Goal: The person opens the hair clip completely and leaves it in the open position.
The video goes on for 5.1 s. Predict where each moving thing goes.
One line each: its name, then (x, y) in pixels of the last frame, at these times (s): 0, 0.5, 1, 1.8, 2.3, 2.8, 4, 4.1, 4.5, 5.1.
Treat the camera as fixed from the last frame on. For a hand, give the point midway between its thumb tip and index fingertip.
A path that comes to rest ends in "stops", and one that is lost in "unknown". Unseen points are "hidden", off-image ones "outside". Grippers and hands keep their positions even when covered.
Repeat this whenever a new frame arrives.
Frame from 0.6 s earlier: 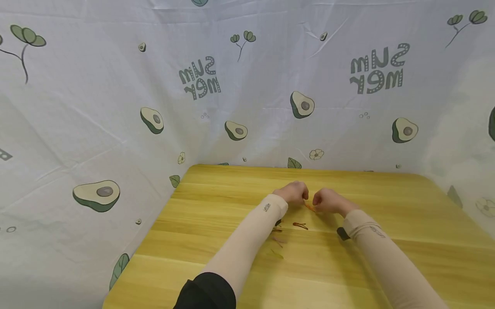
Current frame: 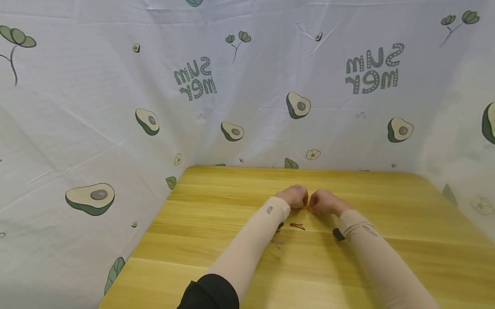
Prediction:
orange hair clip: (307, 208) (307, 208) (308, 209) (307, 206) (307, 204) (306, 204) (305, 208) (305, 209) (305, 213) (304, 219)
left hand: (313, 207) (312, 207) (311, 207) (310, 206) (312, 206) (311, 206) (310, 211) (311, 211) (310, 214) (308, 222)
right hand: (322, 211) (323, 211) (323, 210) (323, 209) (322, 207) (321, 207) (319, 211) (320, 211) (320, 214) (319, 223)

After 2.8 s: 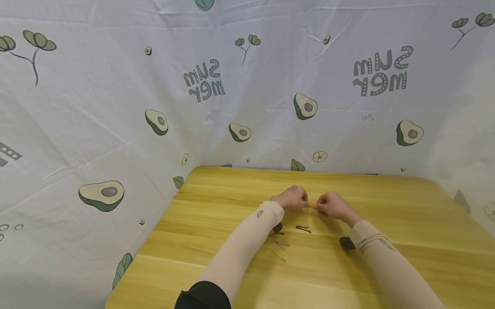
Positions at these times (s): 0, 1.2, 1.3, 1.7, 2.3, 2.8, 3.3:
orange hair clip: (312, 206) (311, 210) (311, 210) (311, 214) (309, 220) (309, 228) (306, 235)
left hand: (317, 208) (317, 213) (317, 213) (316, 216) (314, 224) (313, 233) (308, 237)
right hand: (327, 209) (326, 213) (326, 213) (326, 216) (325, 225) (325, 234) (322, 237)

